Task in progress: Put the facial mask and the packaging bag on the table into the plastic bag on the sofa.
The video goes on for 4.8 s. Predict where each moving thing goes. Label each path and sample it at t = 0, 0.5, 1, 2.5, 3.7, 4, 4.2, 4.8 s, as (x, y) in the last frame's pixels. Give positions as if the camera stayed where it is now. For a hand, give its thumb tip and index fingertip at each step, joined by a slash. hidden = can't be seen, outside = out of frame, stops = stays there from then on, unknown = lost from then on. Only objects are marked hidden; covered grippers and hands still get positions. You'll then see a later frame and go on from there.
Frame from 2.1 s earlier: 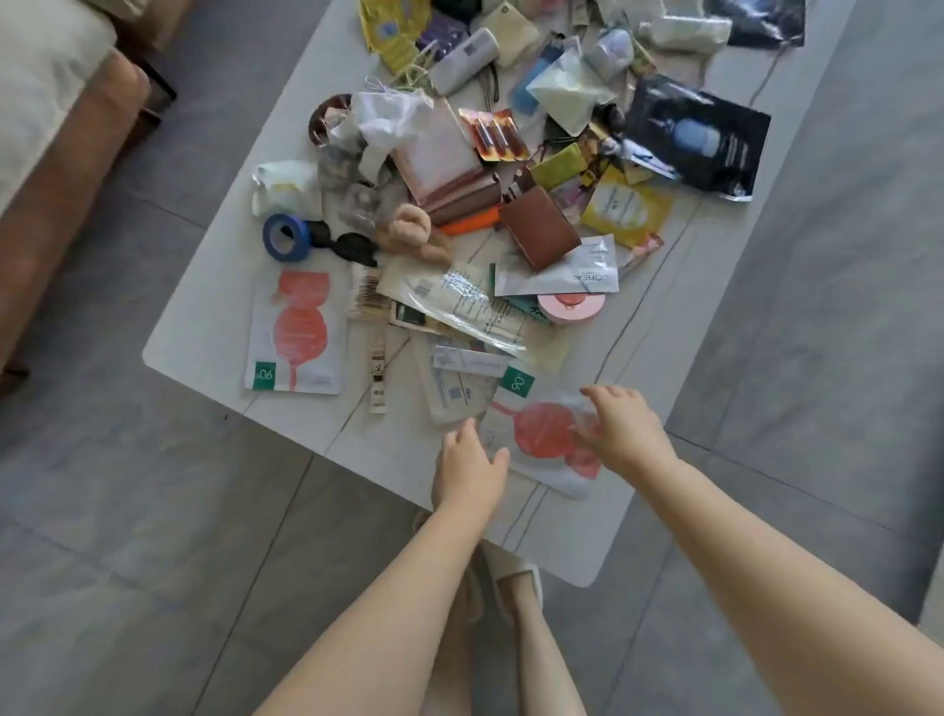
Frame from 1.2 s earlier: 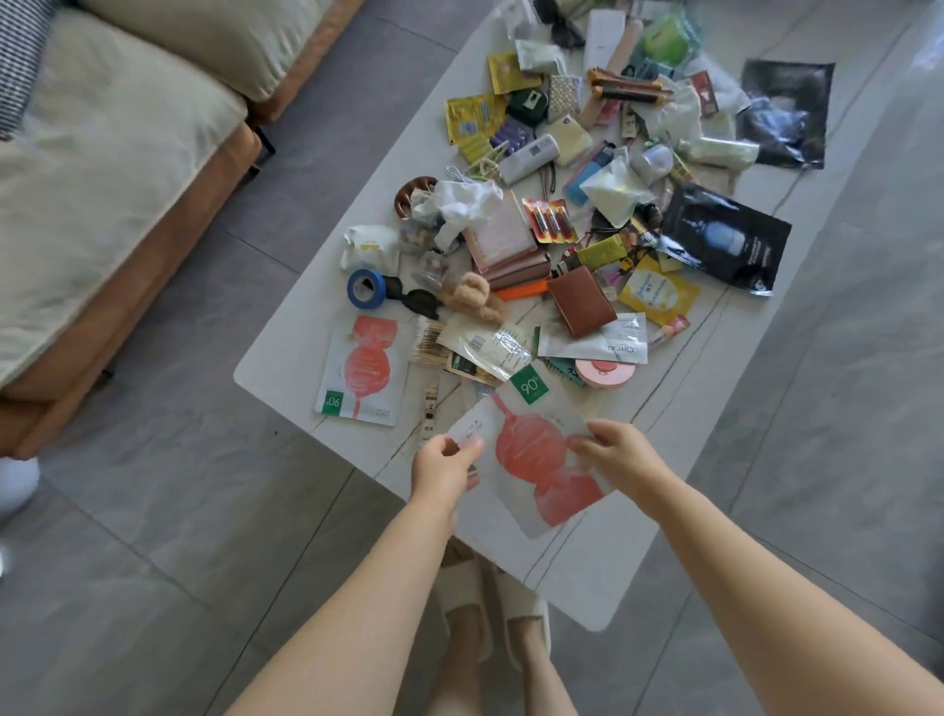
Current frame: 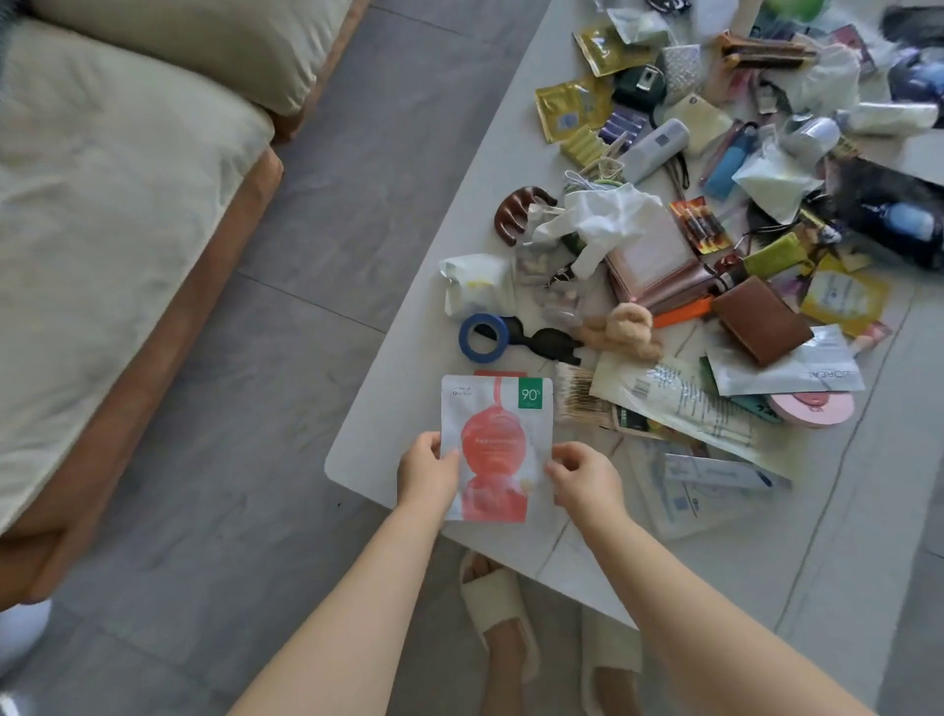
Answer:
white and pink facial mask packet: (496, 449) (501, 458) (498, 499) (481, 521) hidden hidden hidden outside
white and pink facial mask packet: (499, 373) (506, 533) (540, 577) (534, 633) hidden hidden outside outside
slim white box: (715, 472) (715, 472) (686, 466) (685, 516) hidden hidden hidden outside
narrow beige sachet: (584, 481) (584, 481) (584, 481) (645, 509) hidden outside outside outside
left hand: (449, 446)/(451, 438) (476, 456)/(472, 460) (478, 500)/(476, 492) (451, 521)/(448, 515) unknown
right hand: (550, 460)/(545, 452) (556, 465)/(551, 451) (714, 483)/(699, 452) (627, 508)/(630, 486) unknown

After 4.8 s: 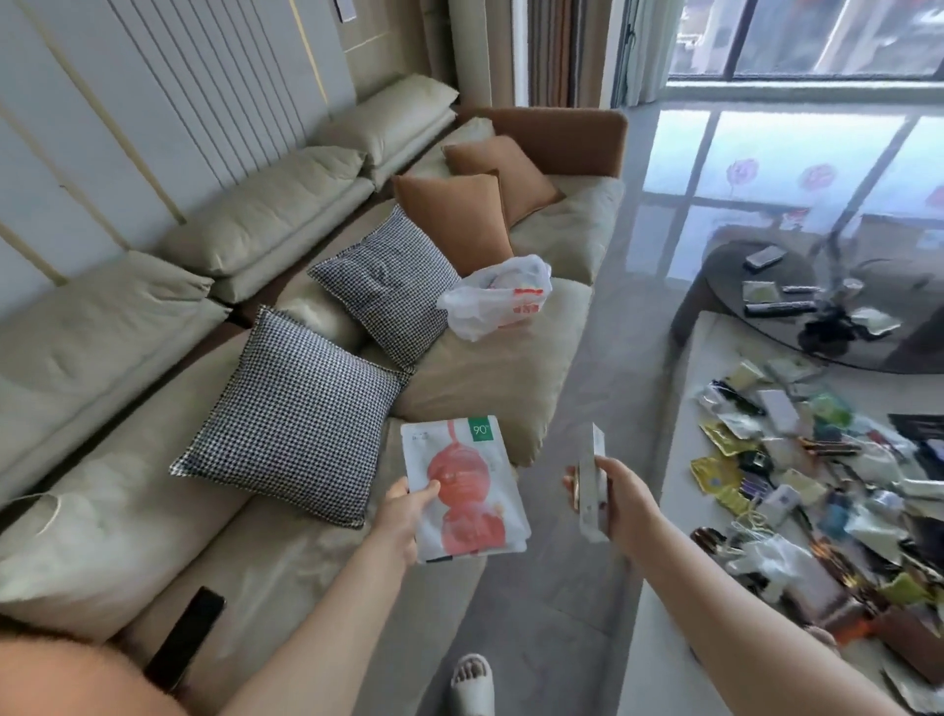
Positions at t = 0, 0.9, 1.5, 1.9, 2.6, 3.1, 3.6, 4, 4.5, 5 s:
white and pink facial mask packet: (463, 487) (520, 346) (538, 301) (531, 281) (508, 287) (495, 297) (502, 318) (493, 316) stops
white and pink facial mask packet: (479, 554) (534, 377) hidden hidden hidden hidden hidden hidden (499, 314) (498, 318)
slim white box: (593, 483) (631, 354) (638, 291) (620, 258) (569, 242) (534, 268) (527, 281) (515, 289) (518, 297) (518, 297)
narrow beige sachet: (575, 489) (616, 345) (625, 279) (611, 245) hidden hidden hidden hidden hidden hidden
left hand: (440, 484)/(439, 478) (508, 325)/(508, 322) (530, 277)/(532, 271) (527, 255)/(526, 253) (505, 261)/(501, 263) (490, 275)/(485, 277) (495, 294)/(488, 297) (494, 297)/(488, 299) (502, 297)/(498, 297) (548, 274)/(545, 281)
right hand: (590, 461)/(571, 470) (631, 328)/(614, 335) (634, 265)/(622, 274) (615, 234)/(606, 242) (562, 224)/(560, 235) (526, 253)/(525, 256) (522, 269)/(521, 265) (515, 275)/(515, 279) (525, 277)/(525, 280) (562, 272)/(562, 277)

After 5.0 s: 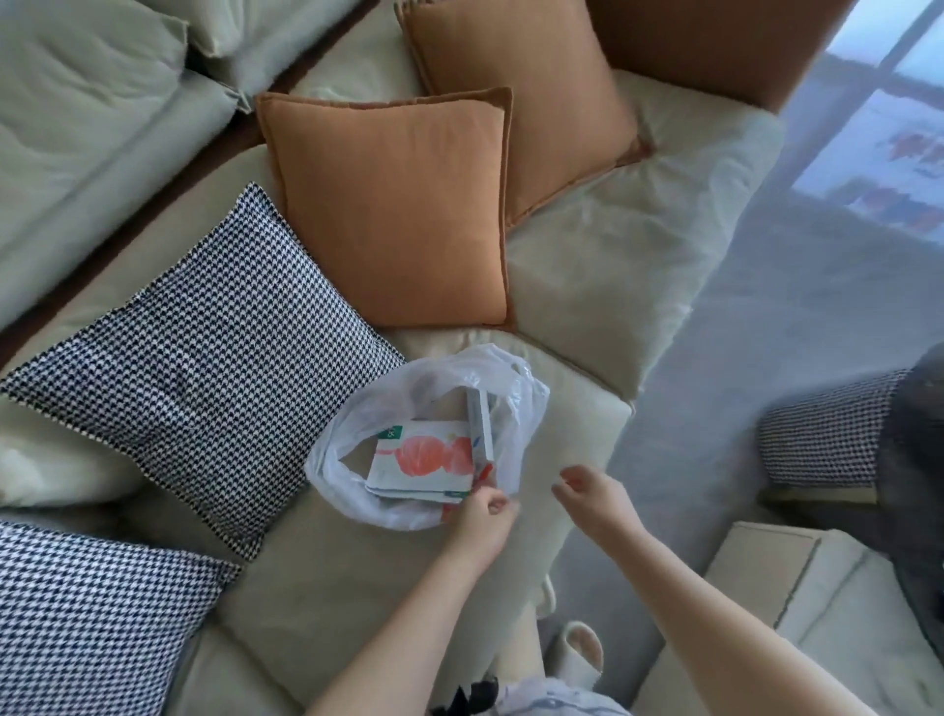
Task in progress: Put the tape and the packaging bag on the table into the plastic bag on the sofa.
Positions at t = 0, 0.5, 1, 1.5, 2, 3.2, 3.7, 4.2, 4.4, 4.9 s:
left hand: (517, 500)/(512, 498) (643, 618)/(623, 608) outside outside outside outside outside outside outside outside
right hand: (556, 484)/(559, 473) (686, 631)/(690, 620) outside outside outside outside outside outside outside outside

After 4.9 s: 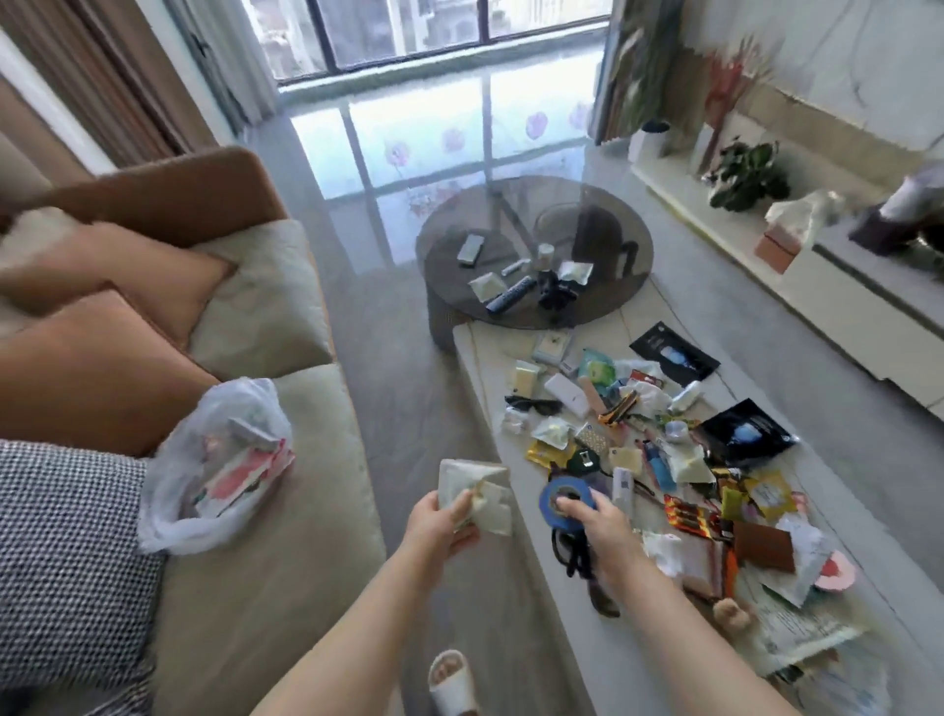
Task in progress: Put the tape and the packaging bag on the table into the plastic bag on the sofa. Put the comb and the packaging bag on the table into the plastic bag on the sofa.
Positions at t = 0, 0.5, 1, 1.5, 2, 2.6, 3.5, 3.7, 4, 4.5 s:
small white soft packet: (475, 496) (231, 469) (161, 483) (208, 486) (215, 478) stops
blue tape roll: (565, 503) (309, 427) (226, 426) (243, 431) (211, 452) stops
black sunglasses: (569, 539) (325, 441) (247, 436) (257, 441) (248, 454) stops
left hand: (470, 492)/(470, 496) (208, 472)/(217, 470) (133, 498)/(141, 492) (200, 490)/(198, 482) (209, 480)/(203, 482) (301, 448)/(304, 452) (664, 627)/(650, 628) (745, 684)/(725, 683) (762, 660)/(740, 647) (751, 626)/(738, 596)
right hand: (556, 503)/(555, 495) (291, 433)/(299, 426) (204, 426)/(225, 420) (235, 429)/(240, 425) (245, 438)/(253, 431) (319, 440)/(331, 433) (714, 651)/(715, 643) outside outside (793, 661)/(809, 666)

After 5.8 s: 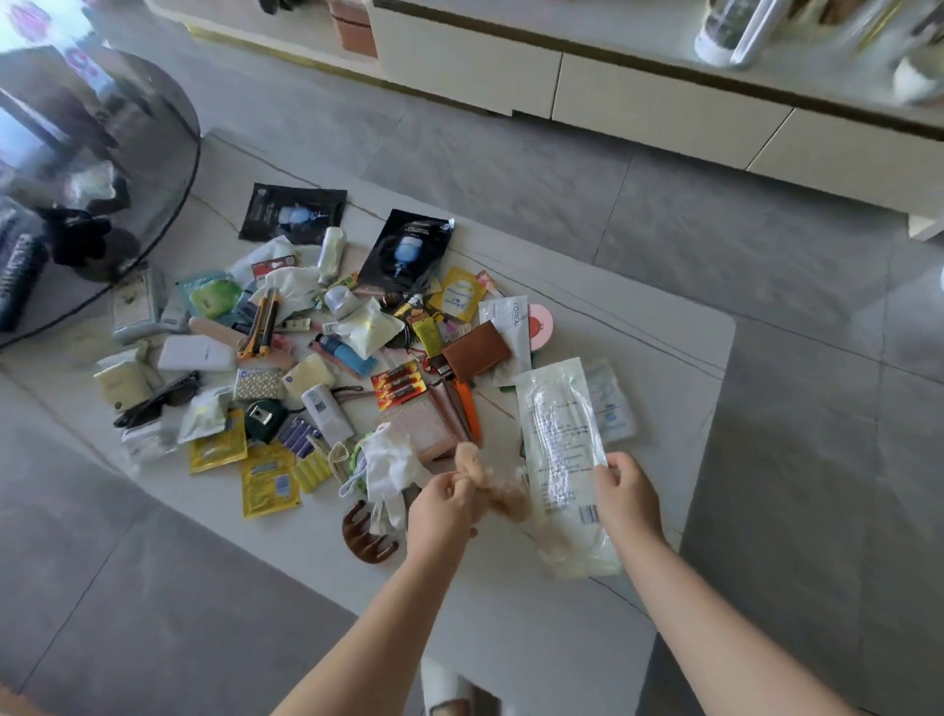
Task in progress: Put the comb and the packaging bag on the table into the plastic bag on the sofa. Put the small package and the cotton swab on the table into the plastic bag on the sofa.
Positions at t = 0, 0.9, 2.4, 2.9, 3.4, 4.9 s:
tan plush hair claw comb: (490, 481) outside outside outside outside outside
long pale yellow packaging bag: (566, 465) outside outside outside outside outside
left hand: (463, 480)/(474, 483) outside outside outside outside outside
right hand: (601, 465)/(592, 465) outside outside outside outside outside

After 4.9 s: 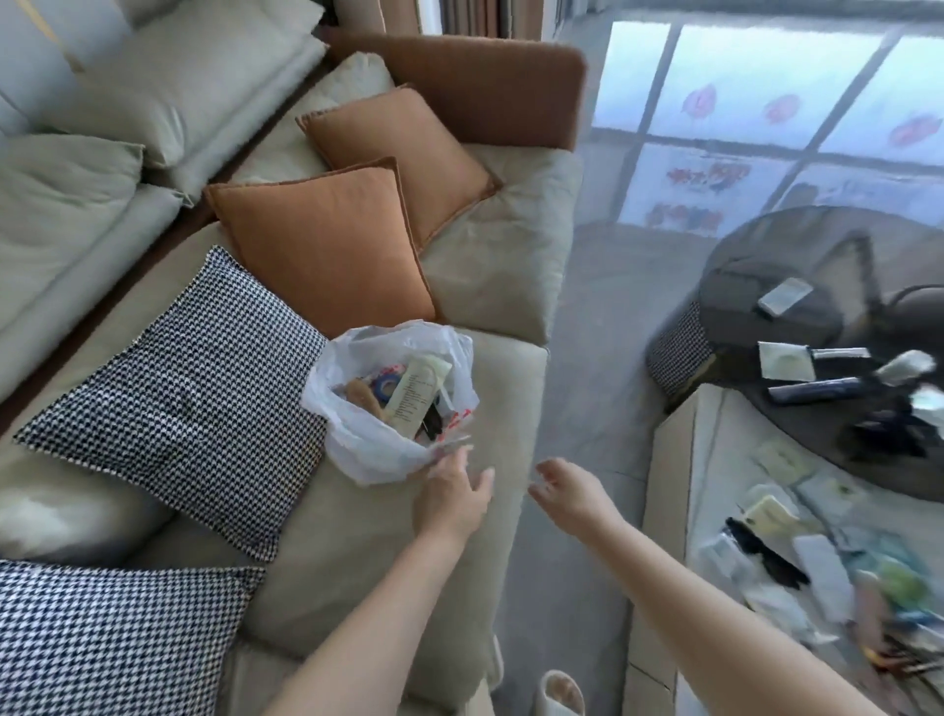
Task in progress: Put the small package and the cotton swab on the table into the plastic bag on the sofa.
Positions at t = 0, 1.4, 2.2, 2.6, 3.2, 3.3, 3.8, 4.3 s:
left hand: (488, 465)/(472, 442) outside outside outside outside outside outside outside
right hand: (532, 483)/(536, 466) outside outside outside outside outside outside outside

